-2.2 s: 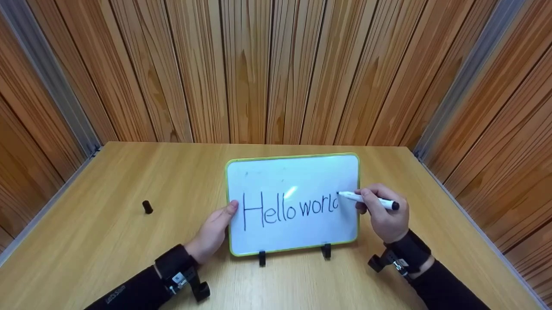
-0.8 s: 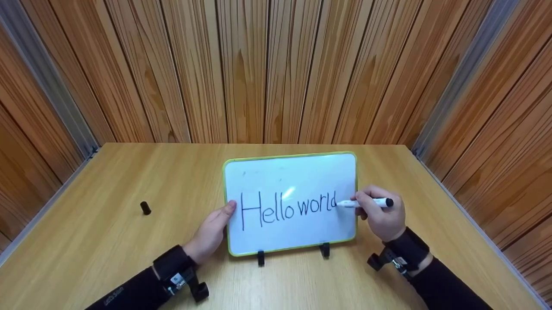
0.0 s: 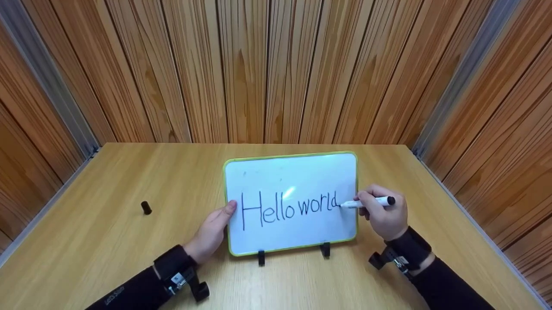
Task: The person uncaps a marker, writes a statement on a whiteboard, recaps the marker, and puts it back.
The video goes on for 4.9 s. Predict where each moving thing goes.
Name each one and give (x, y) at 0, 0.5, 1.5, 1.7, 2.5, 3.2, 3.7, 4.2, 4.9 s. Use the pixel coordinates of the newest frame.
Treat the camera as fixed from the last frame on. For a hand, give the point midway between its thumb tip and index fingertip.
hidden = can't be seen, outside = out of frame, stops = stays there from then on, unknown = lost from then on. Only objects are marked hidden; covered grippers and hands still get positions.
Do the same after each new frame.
white marker with black end: (367, 203) (373, 200) (375, 192) (375, 192) (374, 197) stops
right hand: (363, 198) (369, 194) (372, 186) (371, 187) (370, 191) stops

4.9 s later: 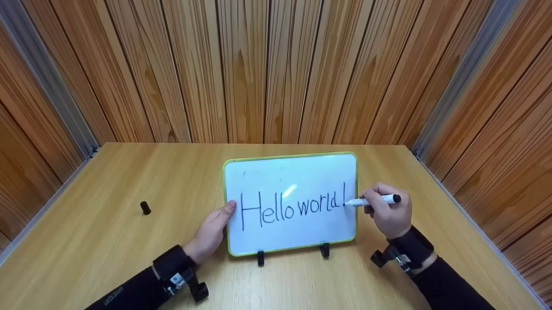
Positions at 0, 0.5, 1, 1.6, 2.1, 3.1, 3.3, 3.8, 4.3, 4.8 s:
white marker with black end: (373, 201) (376, 201) (370, 203) (353, 202) (335, 202) (321, 210) (318, 212) (311, 213) (305, 216) (302, 218)
black marker cap: (145, 208) (145, 208) (145, 208) (145, 208) (145, 208) (157, 203) (170, 194) (220, 216) (250, 220) (259, 223)
left hand: (248, 203) (246, 200) (223, 201) (171, 192) (155, 202) (166, 206) (180, 196) (228, 218) (255, 223) (263, 226)
right hand: (369, 195) (372, 194) (368, 196) (351, 195) (333, 196) (316, 205) (313, 207) (307, 209) (303, 214) (300, 216)

